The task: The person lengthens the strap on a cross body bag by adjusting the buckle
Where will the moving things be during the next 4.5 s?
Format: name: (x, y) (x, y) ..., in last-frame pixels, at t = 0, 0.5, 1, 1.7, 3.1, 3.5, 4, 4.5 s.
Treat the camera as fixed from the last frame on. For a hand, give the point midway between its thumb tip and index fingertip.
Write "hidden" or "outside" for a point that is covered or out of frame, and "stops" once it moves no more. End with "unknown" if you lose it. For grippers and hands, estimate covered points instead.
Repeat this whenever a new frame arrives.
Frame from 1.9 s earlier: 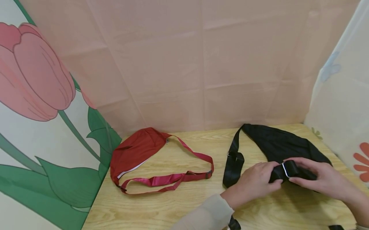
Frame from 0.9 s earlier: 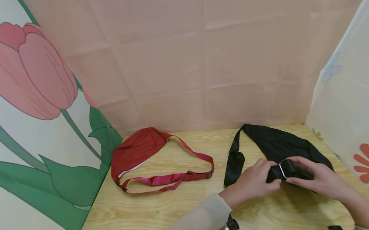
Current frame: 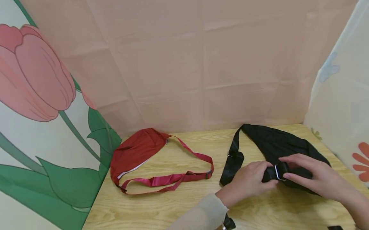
right hand: (290, 170) (292, 173) (295, 171) (293, 176) (294, 179) (293, 177) (293, 179) (296, 176)

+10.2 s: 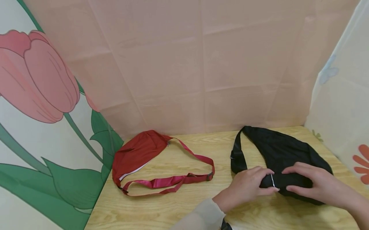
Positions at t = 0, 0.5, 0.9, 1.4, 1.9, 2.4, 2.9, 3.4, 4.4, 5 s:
left hand: (283, 182) (282, 183) (282, 183) (281, 183) (281, 183) (279, 182) (277, 182) (276, 181) (273, 182) (273, 183)
right hand: (291, 183) (284, 184) (289, 183) (286, 184) (284, 185) (288, 184) (289, 184) (284, 184) (280, 184) (283, 180)

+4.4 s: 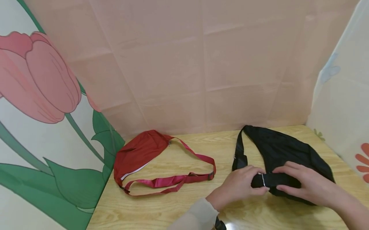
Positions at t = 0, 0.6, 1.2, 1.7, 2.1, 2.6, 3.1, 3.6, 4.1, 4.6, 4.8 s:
left hand: (274, 182) (274, 182) (274, 185) (273, 187) (271, 189) (268, 189) (264, 187) (261, 187) (257, 184) stops
right hand: (282, 183) (285, 179) (305, 167) (300, 169) (300, 171) (301, 169) (303, 166) stops

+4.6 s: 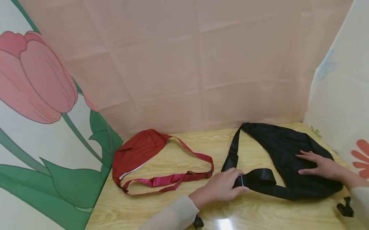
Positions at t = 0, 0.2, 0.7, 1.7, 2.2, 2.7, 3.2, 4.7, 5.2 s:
left hand: (254, 181) (253, 180) (252, 177) (251, 170) (253, 178) (253, 179) (251, 178) (248, 178) (246, 178)
right hand: (305, 164) (303, 163) (287, 180) (276, 180) (278, 186) (283, 187) (285, 186) (295, 186) (297, 185)

